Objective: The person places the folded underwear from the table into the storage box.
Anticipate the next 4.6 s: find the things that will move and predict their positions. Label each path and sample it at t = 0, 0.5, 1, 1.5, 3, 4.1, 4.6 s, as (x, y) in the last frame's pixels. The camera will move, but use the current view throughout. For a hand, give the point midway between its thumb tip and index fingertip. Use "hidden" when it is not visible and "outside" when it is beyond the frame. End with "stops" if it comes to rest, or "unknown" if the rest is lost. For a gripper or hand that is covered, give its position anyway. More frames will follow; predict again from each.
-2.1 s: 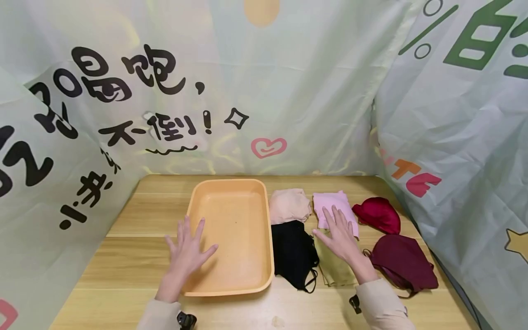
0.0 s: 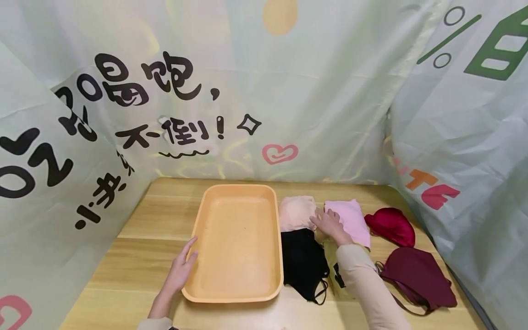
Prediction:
folded peach bra: (297, 212) (297, 212) (296, 212) (298, 214) (255, 210) (248, 221) (247, 222)
right hand: (319, 214) (313, 215) (312, 210) (313, 206) (266, 204) (264, 212) (266, 213)

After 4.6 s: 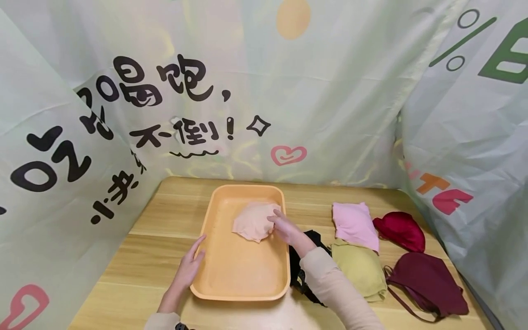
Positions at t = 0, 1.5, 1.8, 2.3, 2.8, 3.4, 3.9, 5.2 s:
folded black bra: (297, 264) (297, 264) (297, 264) (297, 264) (297, 264) (297, 264) (313, 270) (314, 254)
right hand: (274, 213) (294, 240) (301, 242) (324, 243) (329, 250) (325, 253) (319, 251) (330, 228)

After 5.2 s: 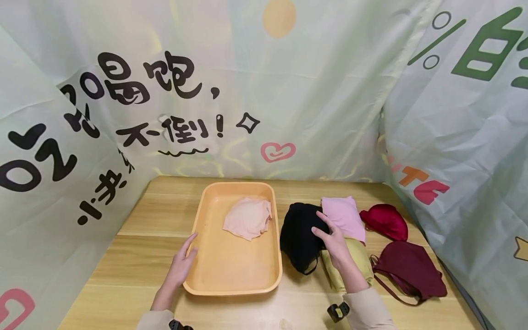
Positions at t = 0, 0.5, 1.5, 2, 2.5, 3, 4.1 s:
folded black bra: (302, 236) (275, 233) (251, 255) (253, 259) (255, 258) (249, 259) (249, 259)
right hand: (319, 221) (295, 219) (259, 241) (258, 248) (266, 248) (269, 247) (290, 227)

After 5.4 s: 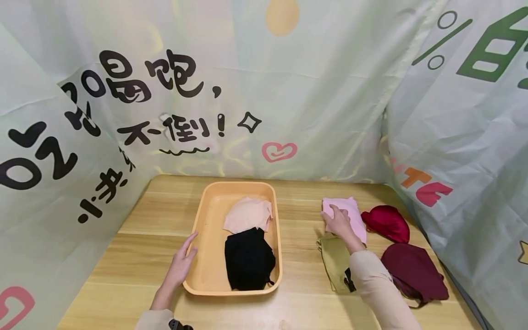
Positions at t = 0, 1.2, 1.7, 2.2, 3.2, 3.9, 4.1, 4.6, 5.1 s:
folded pink bra: (345, 217) (345, 217) (340, 216) (339, 218) (339, 220) (340, 222) (340, 222) (336, 218) (325, 213)
right hand: (332, 210) (344, 214) (347, 216) (354, 218) (359, 216) (356, 212) (356, 213) (355, 209) (347, 206)

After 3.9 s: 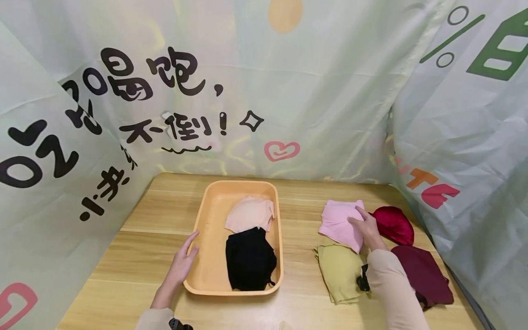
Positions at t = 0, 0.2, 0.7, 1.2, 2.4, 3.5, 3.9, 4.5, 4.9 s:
folded pink bra: (342, 224) (343, 224) (339, 219) (328, 214) (295, 207) (278, 208) (274, 206) (261, 198) (251, 206)
right hand: (359, 213) (360, 214) (358, 210) (350, 207) (314, 201) (296, 203) (293, 200) (279, 192) (267, 198)

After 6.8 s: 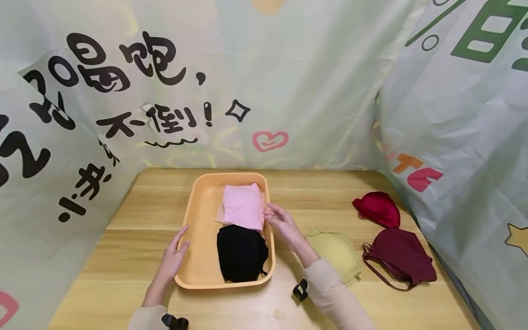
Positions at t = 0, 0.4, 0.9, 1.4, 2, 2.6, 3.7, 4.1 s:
folded olive-yellow bra: (337, 255) (337, 255) (337, 255) (337, 255) (337, 255) (333, 268) (312, 263) (285, 252)
right hand: (272, 211) (278, 218) (305, 224) (339, 239) (345, 247) (346, 244) (330, 229) (309, 218)

